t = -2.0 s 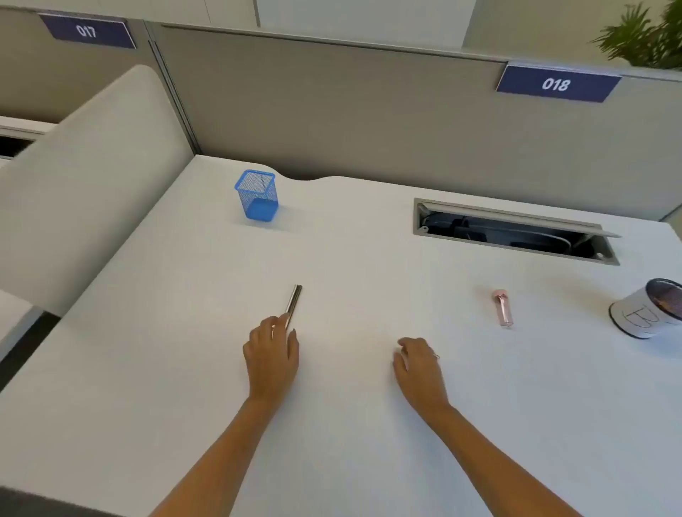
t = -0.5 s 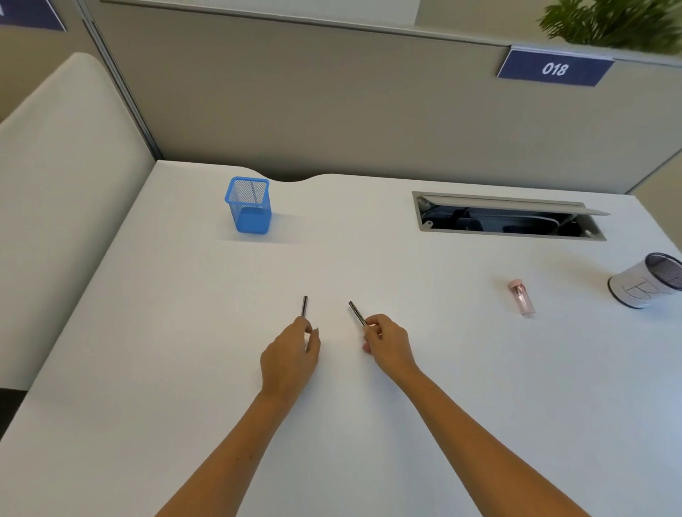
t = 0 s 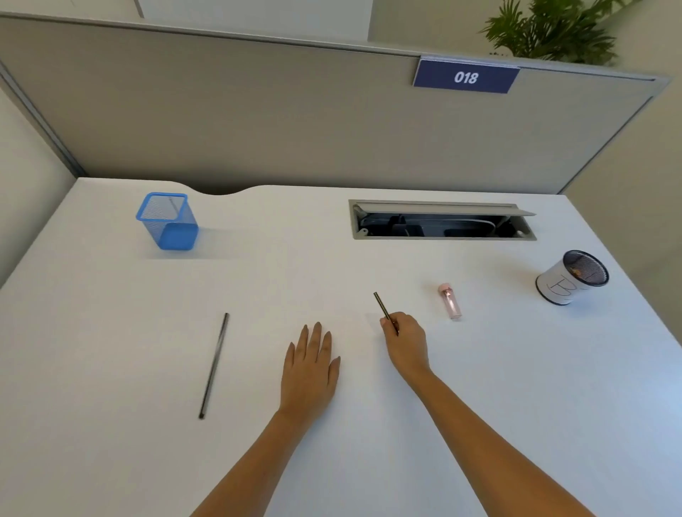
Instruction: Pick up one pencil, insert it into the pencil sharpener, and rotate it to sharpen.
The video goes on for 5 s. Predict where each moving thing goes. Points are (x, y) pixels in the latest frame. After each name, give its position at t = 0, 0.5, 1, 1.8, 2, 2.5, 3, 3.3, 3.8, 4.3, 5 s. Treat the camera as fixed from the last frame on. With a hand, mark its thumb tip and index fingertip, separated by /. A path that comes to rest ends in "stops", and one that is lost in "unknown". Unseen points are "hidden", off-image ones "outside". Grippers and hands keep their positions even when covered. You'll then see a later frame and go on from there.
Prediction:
black and gold pencil: (389, 316) (456, 288) (441, 333) (440, 348) (437, 344) (442, 344) (450, 328) (446, 327) (417, 309) (438, 327) (437, 328)
pink pencil sharpener with flip lid: (450, 302) (447, 295) (419, 323) (399, 340) (393, 347) (388, 347) (394, 333) (397, 329) (384, 325) (377, 327) (372, 334)
left hand: (332, 355)/(323, 346) (369, 351)/(356, 331) (396, 323)/(385, 314) (403, 346)/(405, 332) (399, 350)/(404, 339) (401, 345)/(394, 344) (401, 332)/(399, 329) (401, 333)/(403, 326) (385, 326)/(388, 323) (381, 332)/(380, 322) (386, 336)/(382, 326)
right hand: (387, 319)/(385, 327) (446, 305)/(454, 304) (416, 327)/(416, 325) (413, 337)/(407, 333) (403, 340)/(401, 329) (406, 341)/(401, 333) (416, 321)/(410, 330) (418, 318)/(407, 322) (430, 315)/(416, 311) (424, 327)/(417, 320) (423, 330)/(424, 327)

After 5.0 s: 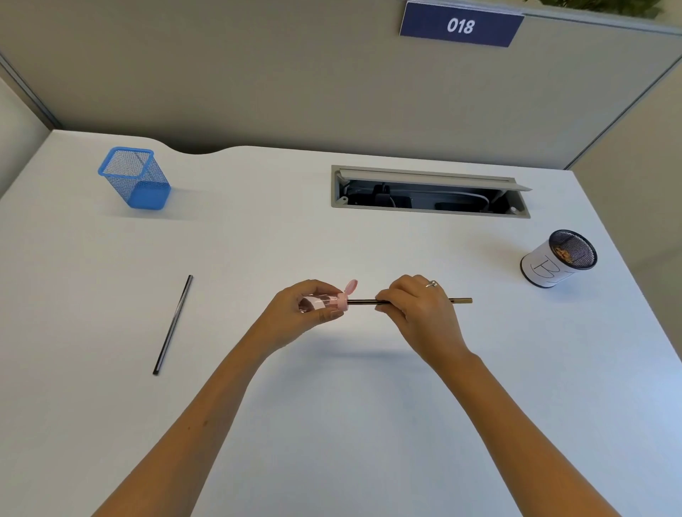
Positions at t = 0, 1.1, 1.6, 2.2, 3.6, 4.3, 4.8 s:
black and gold pencil: (396, 302) (374, 305) (384, 288) (378, 308) (382, 299) (382, 306) (387, 295)
pink pencil sharpener with flip lid: (326, 303) (336, 304) (336, 293) (333, 302) (333, 298) (335, 304) (340, 295)
left hand: (341, 307)/(340, 296) (337, 297)/(340, 309) (330, 282)/(333, 301) (332, 301)/(334, 301) (330, 295)/(333, 301) (334, 303)/(335, 301) (343, 292)/(341, 298)
right hand: (382, 303)/(382, 300) (380, 297)/(377, 305) (395, 291)/(400, 290) (391, 303)/(388, 317) (394, 297)/(406, 306) (380, 293)/(391, 301) (386, 294)/(392, 299)

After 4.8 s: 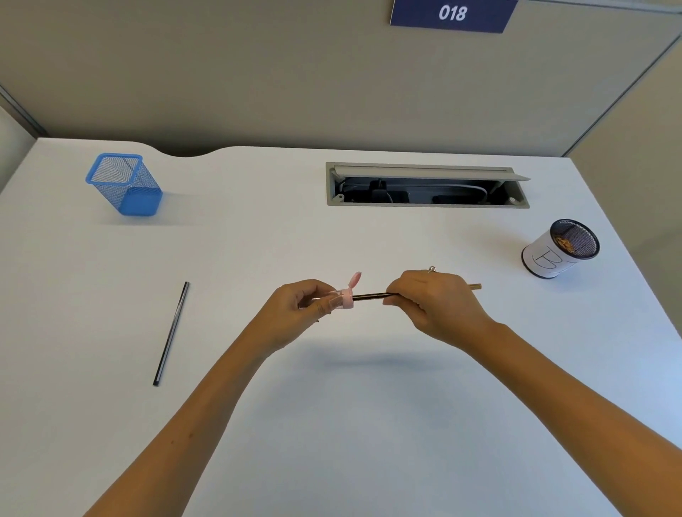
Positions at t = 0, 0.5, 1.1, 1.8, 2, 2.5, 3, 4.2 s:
black and gold pencil: (388, 295) (390, 297) (381, 306) (382, 304) (376, 306) (393, 305) (389, 300) (390, 308)
pink pencil sharpener with flip lid: (340, 297) (331, 295) (336, 301) (339, 301) (342, 306) (347, 310) (345, 311) (337, 304)
left hand: (343, 295)/(341, 300) (333, 293)/(333, 293) (340, 304)/(343, 302) (345, 304)/(346, 302) (345, 305)/(346, 310) (348, 310)/(349, 318) (348, 307)/(348, 324) (341, 309)/(342, 305)
right hand: (387, 295)/(393, 299) (384, 305)/(382, 290) (387, 299)/(400, 322) (386, 298)/(402, 321) (380, 305)/(380, 311) (400, 296)/(417, 307) (398, 297)/(404, 300) (396, 302)/(413, 325)

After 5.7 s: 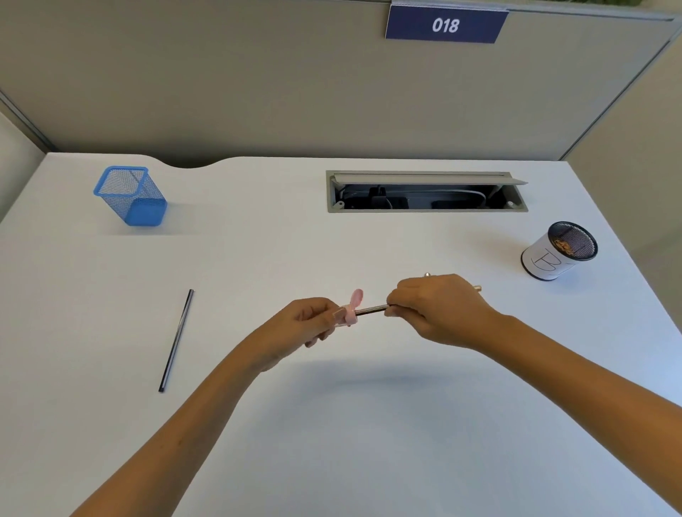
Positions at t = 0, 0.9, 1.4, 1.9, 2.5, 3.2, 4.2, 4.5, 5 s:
black and gold pencil: (379, 308) (391, 302) (395, 297) (398, 288) (389, 295) (387, 303) (386, 299) (395, 304) (389, 305)
pink pencil sharpener with flip lid: (345, 316) (344, 312) (317, 283) (331, 291) (343, 306) (347, 319) (336, 300) (339, 303) (352, 303)
left hand: (345, 310)/(351, 326) (340, 301)/(351, 324) (318, 293)/(323, 280) (327, 291)/(332, 297) (348, 301)/(353, 316) (347, 304)/(352, 336) (344, 301)/(345, 301) (350, 306)/(348, 306) (359, 303)/(354, 313)
right hand: (388, 302)/(398, 310) (401, 298)/(414, 307) (399, 291)/(418, 320) (403, 289)/(409, 300) (398, 289)/(414, 295) (398, 297)/(408, 299) (394, 294)/(408, 314) (394, 305)/(400, 312) (394, 300)/(408, 321)

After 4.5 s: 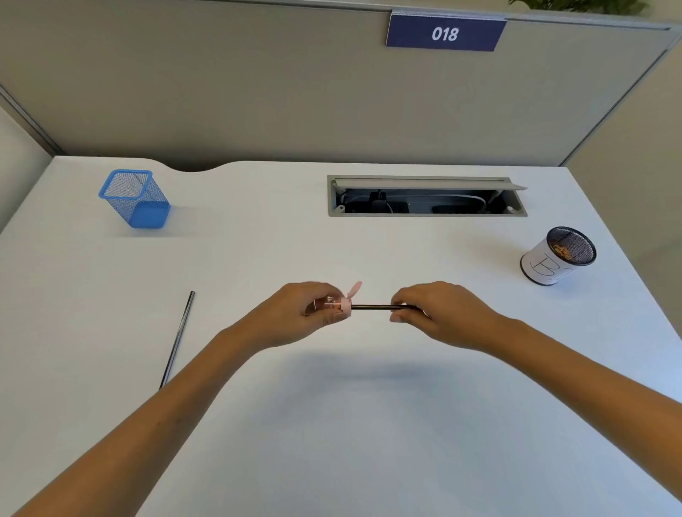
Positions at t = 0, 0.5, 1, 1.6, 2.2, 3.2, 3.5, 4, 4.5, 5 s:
black and gold pencil: (392, 307) (387, 307) (386, 302) (406, 304) (405, 292) (390, 310) (407, 303) (406, 299) (360, 317) (290, 344)
pink pencil sharpener with flip lid: (337, 305) (350, 305) (347, 312) (333, 296) (340, 295) (350, 308) (329, 304) (335, 288) (331, 314) (230, 338)
left hand: (347, 308)/(346, 308) (357, 305)/(352, 315) (352, 295)/(350, 330) (335, 299)/(336, 301) (342, 291)/(348, 305) (353, 313)/(354, 310) (332, 306)/(335, 306) (339, 290)/(345, 295) (331, 304)/(340, 299) (227, 326)/(241, 330)
right hand: (391, 307)/(397, 314) (392, 303)/(405, 323) (398, 297)/(410, 300) (407, 296)/(427, 324) (400, 296)/(403, 298) (393, 309)/(403, 325) (410, 299)/(426, 322) (399, 303)/(396, 309) (357, 316)/(354, 310) (289, 337)/(293, 335)

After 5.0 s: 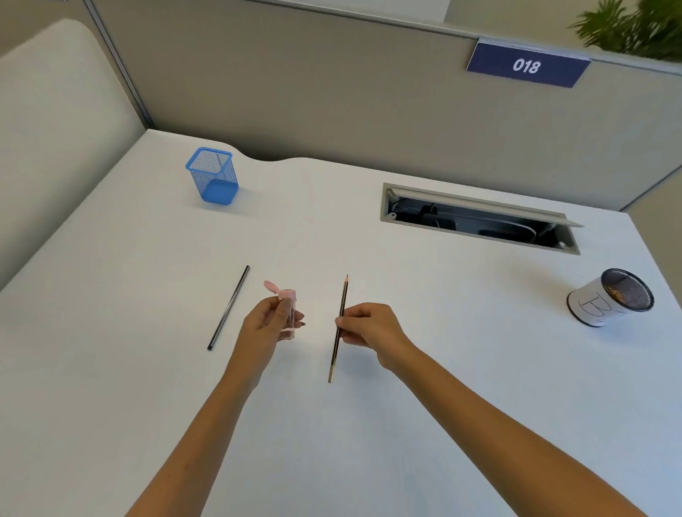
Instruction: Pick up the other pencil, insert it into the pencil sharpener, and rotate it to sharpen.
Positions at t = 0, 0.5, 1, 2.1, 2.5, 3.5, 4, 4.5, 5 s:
black and gold pencil: (339, 328) (262, 303) (261, 305) (261, 299) stops
black and silver pencil: (229, 308) (229, 308) (229, 308) (248, 299) (335, 287) (438, 308) (437, 319) (429, 316) (418, 312)
pink pencil sharpener with flip lid: (287, 311) (211, 285) (209, 285) (215, 284) (290, 278) (401, 302) (380, 307) (374, 306) (366, 314)
left hand: (286, 300)/(296, 306) (216, 277)/(221, 285) (211, 280)/(219, 282) (217, 277)/(227, 280) (294, 277)/(302, 276) (408, 305)/(398, 306) (386, 302)/(384, 319) (384, 311)/(377, 318) (372, 303)/(368, 330)
right hand: (338, 322)/(340, 321) (261, 300)/(264, 302) (258, 292)/(263, 289) (247, 284)/(252, 294) (338, 290)/(333, 284) (449, 304)/(446, 313) (436, 334)/(421, 306) (439, 308)/(447, 328) (436, 309)/(438, 314)

